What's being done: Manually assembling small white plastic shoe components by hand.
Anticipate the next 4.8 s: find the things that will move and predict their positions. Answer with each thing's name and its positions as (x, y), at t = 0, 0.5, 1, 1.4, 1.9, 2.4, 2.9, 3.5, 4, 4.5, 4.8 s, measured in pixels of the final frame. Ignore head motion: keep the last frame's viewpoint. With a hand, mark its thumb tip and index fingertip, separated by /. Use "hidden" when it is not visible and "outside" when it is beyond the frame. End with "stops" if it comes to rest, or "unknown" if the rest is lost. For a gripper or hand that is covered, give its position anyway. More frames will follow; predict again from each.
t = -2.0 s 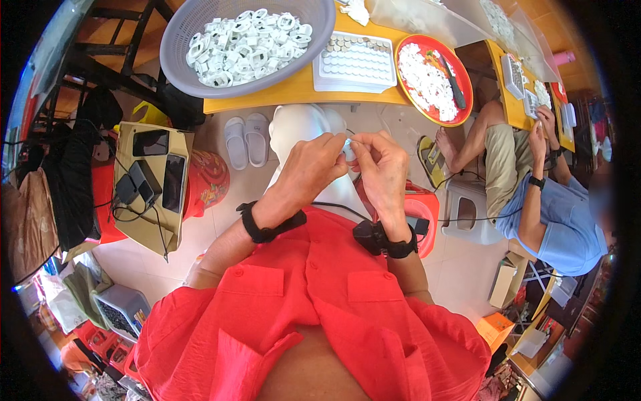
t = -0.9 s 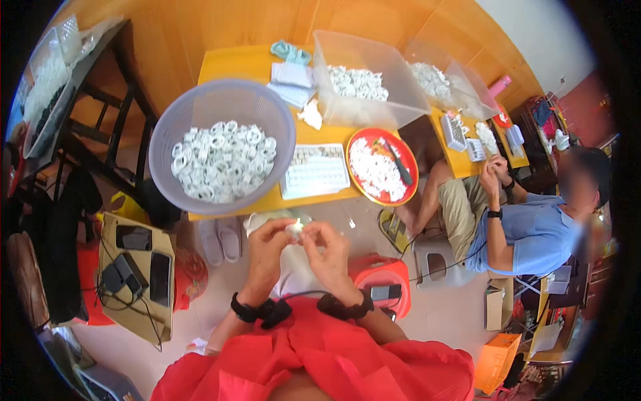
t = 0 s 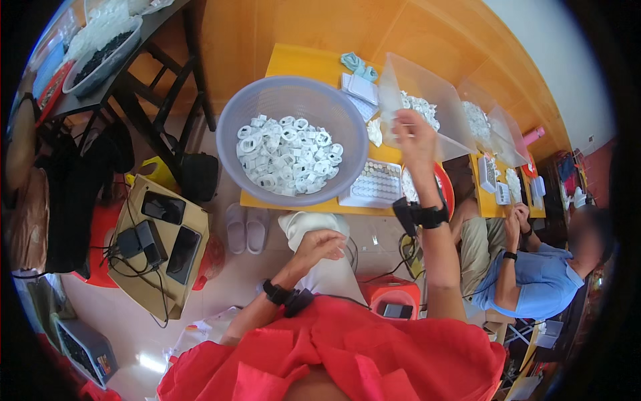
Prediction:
round white plastic housing: hidden hidden (338, 139) (374, 181) (381, 218) (386, 224) (390, 224) (388, 227) (350, 233) stops
left hand: (339, 240)/(344, 239) (334, 239)/(340, 239) (334, 237)/(340, 238) (335, 237)/(341, 235) (372, 218)/(375, 211) (380, 220)/(381, 216) (378, 220)/(387, 216) (380, 226)/(386, 219) (343, 229)/(350, 223) (344, 230)/(351, 224) (338, 229)/(345, 223)
right hand: (398, 124)/(398, 119) (337, 152)/(327, 148) (345, 140)/(338, 135) (389, 179)/(369, 169) (392, 215)/(378, 208) (399, 224)/(394, 220) (401, 226)/(398, 221) (396, 229)/(395, 223) (420, 215)/(419, 215) (408, 186)/(408, 184) (396, 174)/(397, 171)

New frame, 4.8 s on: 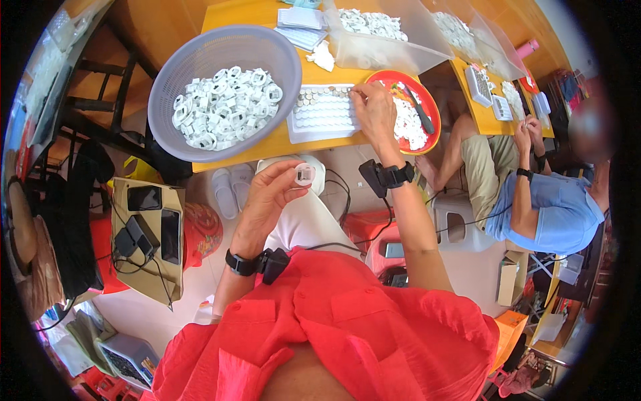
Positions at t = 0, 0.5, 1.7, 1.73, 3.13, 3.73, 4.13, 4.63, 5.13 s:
round white plastic housing: (304, 174) (313, 164) (319, 174) (319, 174) (311, 168) (312, 170) (316, 174) (316, 176) (316, 180)
left hand: (290, 171)/(299, 163) (295, 160)/(308, 153) (311, 172)/(316, 164) (311, 172)/(316, 164) (299, 166)/(307, 159) (300, 167)/(308, 160) (305, 171)/(312, 164) (308, 173)/(313, 167) (310, 174)/(314, 169)
right hand: (357, 96)/(358, 93) (358, 101)/(357, 96) (330, 175)/(328, 169) (330, 176)/(328, 169) (353, 95)/(352, 93) (343, 134)/(342, 127) (331, 170)/(328, 164) (328, 176)/(328, 171) (326, 180)/(323, 173)

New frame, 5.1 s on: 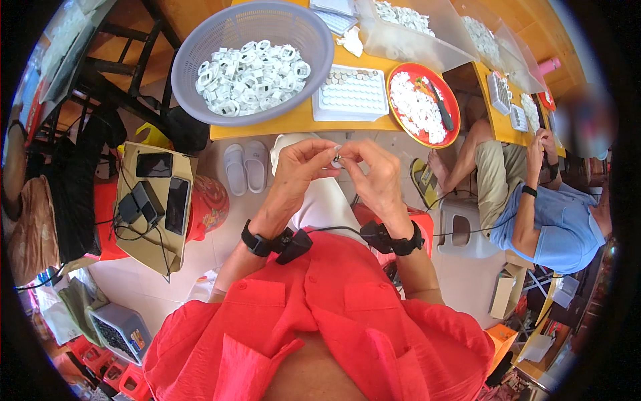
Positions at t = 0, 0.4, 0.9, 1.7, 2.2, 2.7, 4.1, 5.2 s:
round white plastic housing: (338, 157) (341, 154) (342, 155) (346, 155) (324, 162) (335, 167) (331, 165) (334, 171)
small white plastic cover: hidden hidden hidden hidden hidden (405, 122) (337, 163) hidden
left hand: (331, 151)/(336, 147) (334, 152)/(340, 145) (337, 151)/(344, 146) (339, 151)/(346, 146) (314, 156)/(321, 150) (326, 160)/(334, 157) (317, 156)/(330, 152) (331, 163)/(339, 156)
right hand: (347, 158)/(345, 150) (351, 157)/(353, 150) (347, 156)/(350, 151) (349, 154)/(355, 145) (427, 127)/(426, 124) (409, 127)/(411, 124) (344, 168)/(340, 155) (346, 168)/(343, 162)

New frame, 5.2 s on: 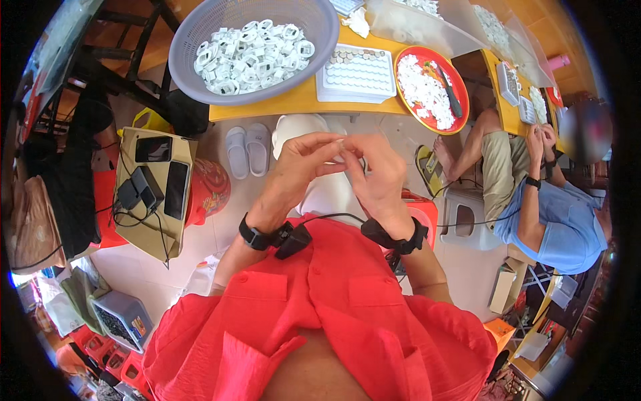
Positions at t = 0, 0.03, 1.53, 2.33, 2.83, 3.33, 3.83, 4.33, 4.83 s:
round white plastic housing: (339, 153) (338, 152) (343, 153) (345, 153) (347, 149) (343, 136) (324, 136) hidden hidden
left hand: (335, 145)/(343, 138) (336, 146)/(344, 139) (343, 153)/(345, 142) (335, 158)/(344, 139) (338, 154)/(346, 134) (335, 141)/(337, 126) (317, 140)/(322, 127) (332, 151)/(340, 149) (328, 145)/(336, 146)
right hand: (350, 150)/(347, 143) (350, 151)/(348, 144) (345, 156)/(350, 150) (353, 152)/(352, 143) (356, 152)/(355, 143) (348, 147)/(353, 139) (329, 146)/(334, 141) (429, 5)/(430, 3) (315, 36)/(306, 36)

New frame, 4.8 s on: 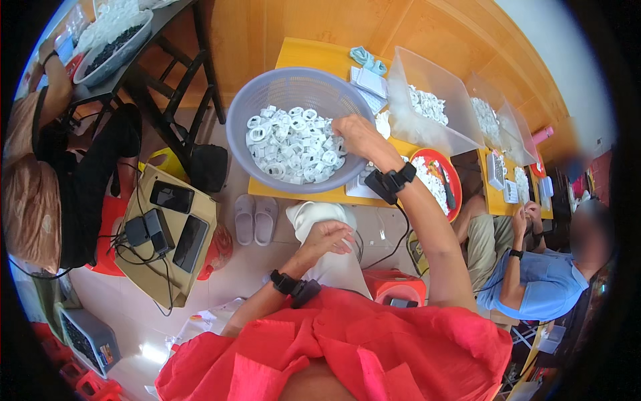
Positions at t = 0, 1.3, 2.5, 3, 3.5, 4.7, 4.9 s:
round white plastic housing: hidden (352, 241) (346, 238) (346, 233) (367, 217) (365, 225) (368, 225)
left hand: (346, 232)/(351, 232) (343, 233)/(355, 232) (340, 227)/(352, 230) (339, 223)/(351, 225) (356, 209)/(367, 206) (359, 219)/(367, 214) (360, 219)/(368, 214)
right hand: (349, 135)/(342, 133) (365, 233)/(365, 228) (423, 167)/(424, 164) (424, 172)/(422, 167) (384, 218)/(386, 212) (378, 230)/(378, 227) (379, 229)/(381, 225)

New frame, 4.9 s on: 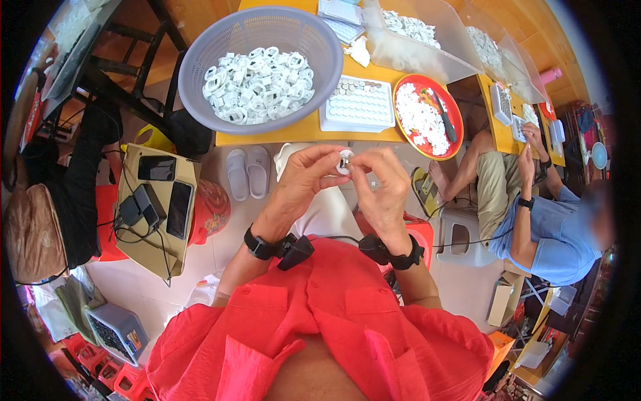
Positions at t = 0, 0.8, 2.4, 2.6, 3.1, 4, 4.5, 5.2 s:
round white plastic housing: (345, 162) (329, 158) (338, 162) (336, 163) (334, 165) (337, 174) (340, 178) (346, 172)
left hand: (333, 156)/(345, 150) (314, 153)/(328, 149) (326, 156)/(337, 149) (326, 157)/(336, 151) (326, 158)/(334, 154) (334, 166)/(340, 160) (337, 171)/(343, 165) (342, 170)/(349, 162)
right hand: (357, 166)/(358, 160) (385, 83)/(385, 82) (352, 165)/(353, 158) (349, 165)/(350, 161) (346, 168)/(342, 159) (347, 172)/(347, 166) (349, 176)/(350, 170) (351, 173)/(354, 163)

